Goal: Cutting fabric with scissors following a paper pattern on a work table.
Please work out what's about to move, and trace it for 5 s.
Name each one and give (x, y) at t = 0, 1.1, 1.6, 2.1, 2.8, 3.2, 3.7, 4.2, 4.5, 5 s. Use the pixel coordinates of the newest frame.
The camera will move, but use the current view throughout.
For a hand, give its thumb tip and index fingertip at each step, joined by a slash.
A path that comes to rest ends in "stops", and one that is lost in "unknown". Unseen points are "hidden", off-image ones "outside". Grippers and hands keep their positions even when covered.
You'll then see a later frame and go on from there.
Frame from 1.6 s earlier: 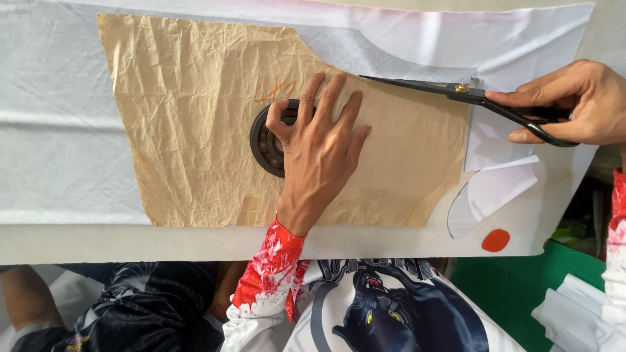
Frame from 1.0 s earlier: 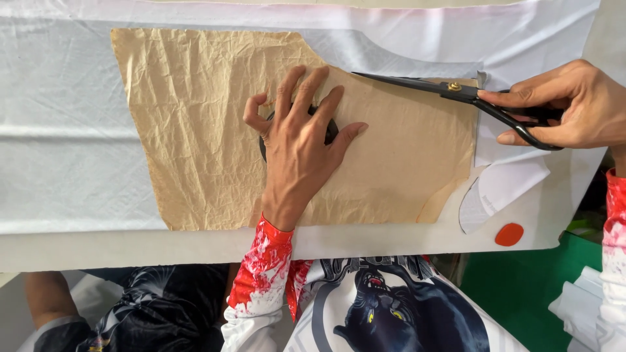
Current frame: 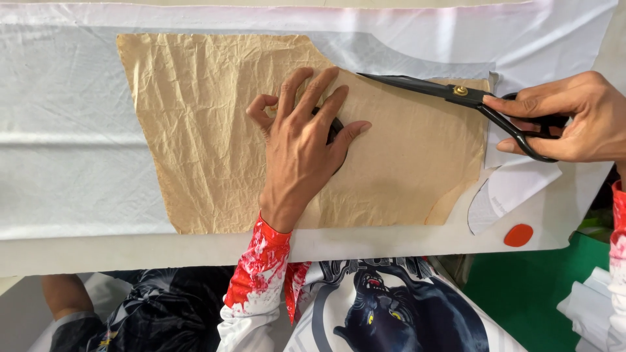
black tailor's scissors: (466, 96) (441, 103) (426, 107) (412, 111) (399, 113) (387, 113) (373, 117) (362, 121) (359, 116) (352, 115)
left hand: (369, 116)/(343, 96) (355, 119)/(327, 90) (347, 113)/(321, 86) (345, 114)/(320, 85) (346, 112)/(316, 82) (344, 112)/(315, 82) (342, 111)/(314, 79) (343, 111)/(316, 78) (342, 111)/(314, 79) (338, 107)/(310, 63)
right hand: (502, 148)/(482, 97) (476, 155)/(458, 115) (453, 157)/(440, 119) (434, 162)/(425, 123) (415, 164)/(410, 126) (397, 168)/(396, 127) (374, 170)/(379, 132) (358, 177)/(367, 138) (352, 176)/(362, 134) (347, 175)/(357, 135)

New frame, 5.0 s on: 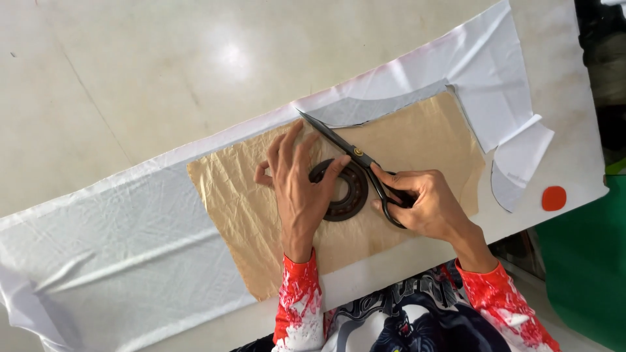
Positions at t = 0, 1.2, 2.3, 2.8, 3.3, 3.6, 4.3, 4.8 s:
black tailor's scissors: (361, 157) (355, 162) (396, 130) (542, 138) (513, 95) (409, 107) (398, 86) (395, 86)
white fabric offcut: hidden hidden (480, 91) (492, 82) (498, 121) stops
left hand: (349, 156)/(318, 135) (293, 143)/(299, 132) (300, 143)/(298, 133) (392, 93)/(384, 83) (370, 199)/(366, 187) (278, 289)/(268, 285) (241, 306)/(229, 318) outside
right hand: (376, 203)/(371, 170) (368, 211)/(366, 173) (396, 174)/(410, 138) (533, 180)/(550, 149) (520, 148)/(526, 110) (449, 138)/(428, 105) (441, 112)/(411, 80) (435, 119)/(409, 82)

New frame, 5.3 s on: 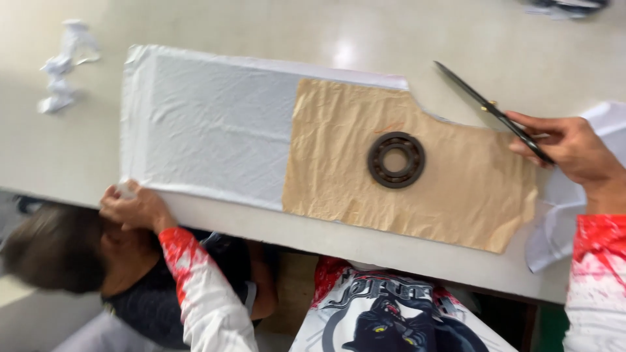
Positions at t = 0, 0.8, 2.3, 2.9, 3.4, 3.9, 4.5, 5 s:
black tailor's scissors: (493, 110) (480, 117) (509, 114) (497, 118) (495, 116) (470, 109) (462, 109) (452, 108)
left hand: (127, 182)/(116, 188) (388, 146)/(376, 125) (383, 130)/(382, 119) (364, 106)/(391, 85) (382, 91)/(388, 83) (410, 154)/(394, 128) stops
right hand: (514, 149)/(507, 114) (524, 141)/(497, 123) (561, 144)/(532, 115) (546, 149)/(520, 118) (543, 146)/(516, 118) (516, 137)/(488, 115) (508, 138)/(482, 112) (494, 138)/(471, 111)

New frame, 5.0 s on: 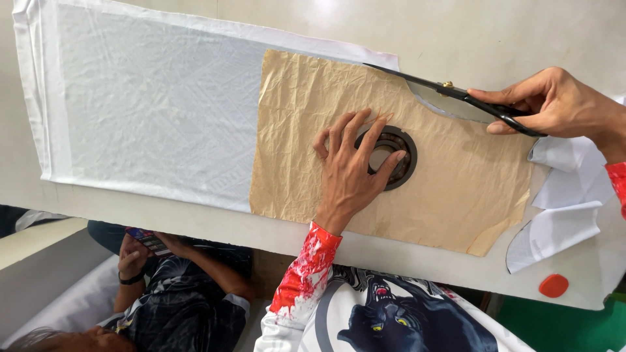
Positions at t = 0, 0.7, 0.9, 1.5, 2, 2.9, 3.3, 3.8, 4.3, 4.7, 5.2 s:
black tailor's scissors: (451, 91) (440, 89) (428, 86) (426, 81) (427, 78) (420, 79) (413, 76) (406, 73) (392, 66) (375, 62) (362, 60)
left hand: (402, 150)/(385, 121) (400, 149)/(386, 121) (400, 150)/(386, 121) (98, 170)/(28, 176) (48, 197)/(0, 173) (188, 205)/(174, 202) (154, 215)/(133, 223) (160, 213)/(143, 218) (163, 209)/(146, 214) stops
right hand: (495, 133)/(472, 97) (480, 131)/(458, 93) (471, 126)/(450, 92) (469, 118)/(447, 80) (471, 115)/(446, 80) (462, 115)/(440, 82) (458, 115)/(435, 80) (448, 113)/(426, 76) (432, 101)/(407, 69) (419, 99)/(395, 64) (405, 97)/(384, 63)

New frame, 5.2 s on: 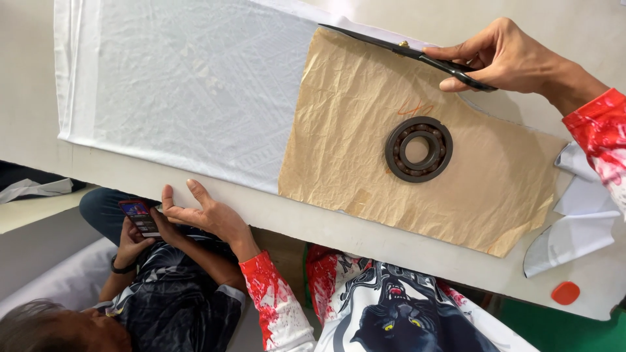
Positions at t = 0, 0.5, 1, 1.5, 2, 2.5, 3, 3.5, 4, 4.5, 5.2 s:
black tailor's scissors: (407, 52) (396, 49) (387, 40) (368, 34) (353, 32) (345, 34) (330, 29) (433, 47) (428, 146) (435, 215) (451, 244)
left hand: (188, 185)/(170, 187) (188, 184)/(171, 187) (187, 184)/(171, 187) (187, 184)/(172, 186) (188, 184)/(173, 186) (189, 184)/(172, 186) (190, 185)/(173, 186) (27, 183)/outside (303, 202)/(325, 172) (442, 251)/(450, 222) (448, 328)/(471, 301)
right hand: (446, 91)/(427, 58) (433, 86)/(413, 53) (428, 77)/(405, 46) (406, 70)/(387, 42) (387, 68)/(371, 40) (376, 71)/(362, 40) (362, 69)/(345, 37) (444, 91)/(424, 52) (406, 203)/(437, 166) (451, 256)/(450, 241) (451, 237)/(456, 241)

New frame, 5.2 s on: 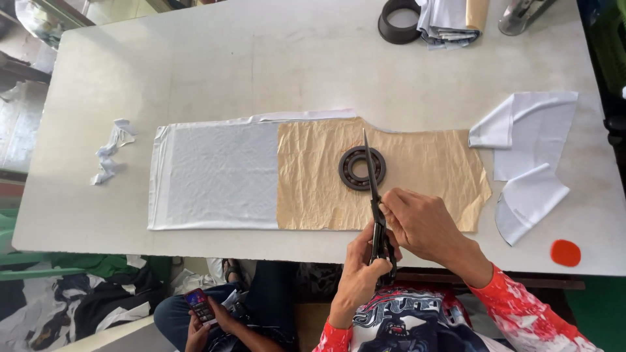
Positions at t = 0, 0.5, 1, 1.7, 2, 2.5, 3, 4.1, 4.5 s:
black tailor's scissors: (377, 207) (373, 206) (362, 208) (364, 217) (359, 218) (345, 197) (346, 206) (351, 220) (348, 219)
left hand: (388, 263)/(399, 238) (382, 260)/(389, 246) (373, 266)/(383, 231) (367, 274)/(380, 237) (363, 274)/(373, 223) (358, 251)/(360, 214) (366, 264)/(361, 222) (366, 286)/(361, 223) (366, 281)/(340, 210)
right hand: (386, 209)/(392, 212) (387, 202)/(389, 204) (377, 206)/(379, 212) (378, 220)/(383, 223) (376, 223)/(376, 225) (358, 197)/(363, 196) (362, 203)/(363, 205) (362, 227)/(368, 228) (359, 224)/(364, 224)

